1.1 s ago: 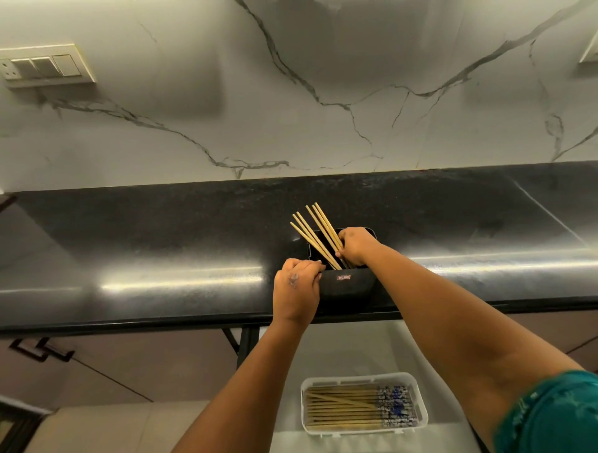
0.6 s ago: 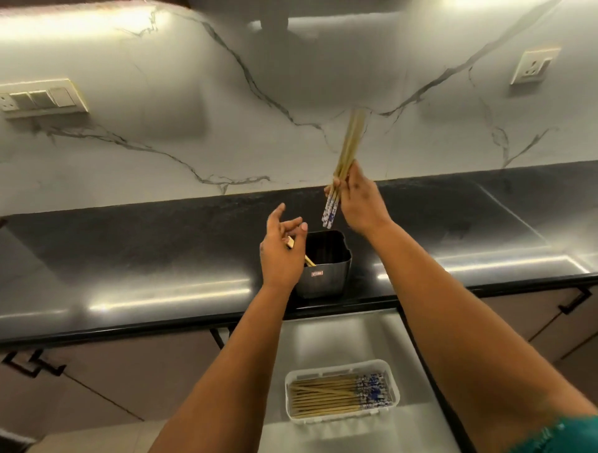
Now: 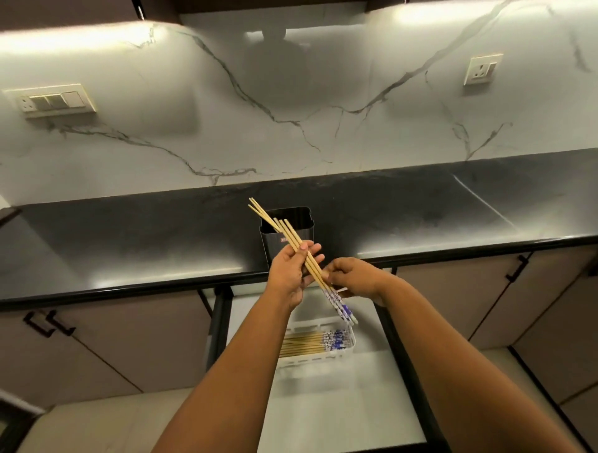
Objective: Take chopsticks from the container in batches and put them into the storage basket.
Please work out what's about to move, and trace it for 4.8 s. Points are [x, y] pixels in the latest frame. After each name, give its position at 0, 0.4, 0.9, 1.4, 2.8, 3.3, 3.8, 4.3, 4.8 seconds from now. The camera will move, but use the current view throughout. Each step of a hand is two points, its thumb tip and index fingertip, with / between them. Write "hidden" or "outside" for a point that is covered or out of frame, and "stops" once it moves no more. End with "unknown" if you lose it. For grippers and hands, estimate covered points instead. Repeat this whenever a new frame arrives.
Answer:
bunch of wooden chopsticks with blue patterned ends: [314, 267] [301, 276] [293, 295] [299, 336] hidden hidden hidden hidden hidden
bunch of wooden chopsticks with blue patterned ends: [269, 219] [269, 219] [269, 219] [269, 219] [269, 219] [269, 219] [271, 223] [285, 167] [299, 247]
left hand: [302, 246]/[311, 243] [305, 274]/[309, 268] [304, 294]/[307, 292] [257, 322]/[263, 316] [278, 229]/[277, 241] [269, 224]/[245, 201] [257, 229]/[250, 221] [257, 212]/[256, 208] [295, 224]/[303, 225]
right hand: [329, 270]/[326, 276] [365, 282]/[341, 299] [315, 322]/[319, 289] [314, 347]/[323, 315] [284, 232]/[292, 236] [286, 210]/[288, 198] [275, 234]/[278, 232] [279, 175]/[276, 175] [292, 251]/[288, 253]

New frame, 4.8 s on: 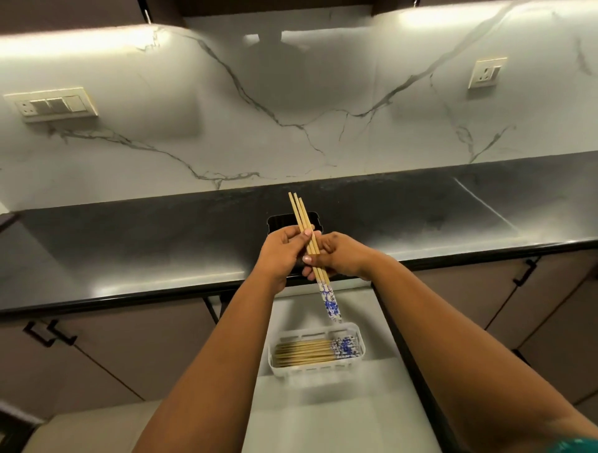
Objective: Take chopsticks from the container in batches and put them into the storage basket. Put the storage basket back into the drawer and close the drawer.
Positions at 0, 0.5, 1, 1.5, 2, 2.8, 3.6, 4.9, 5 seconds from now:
bunch of wooden chopsticks with blue patterned ends: [314, 256] [309, 269] [311, 277] [313, 296] [317, 335] [309, 354] hidden hidden hidden
left hand: [310, 232]/[318, 232] [289, 247]/[293, 241] [315, 275]/[315, 268] [323, 293]/[319, 291] [276, 326]/[280, 327] [267, 348]/[262, 351] [270, 341]/[272, 352] [274, 358]/[268, 349] [273, 354]/[262, 348]
right hand: [306, 260]/[303, 261] [399, 282]/[373, 294] [383, 278]/[355, 291] [323, 320]/[327, 279] [339, 351]/[325, 322] [333, 347]/[335, 330] [364, 322]/[362, 339] [350, 344]/[360, 327] [350, 343]/[363, 326]

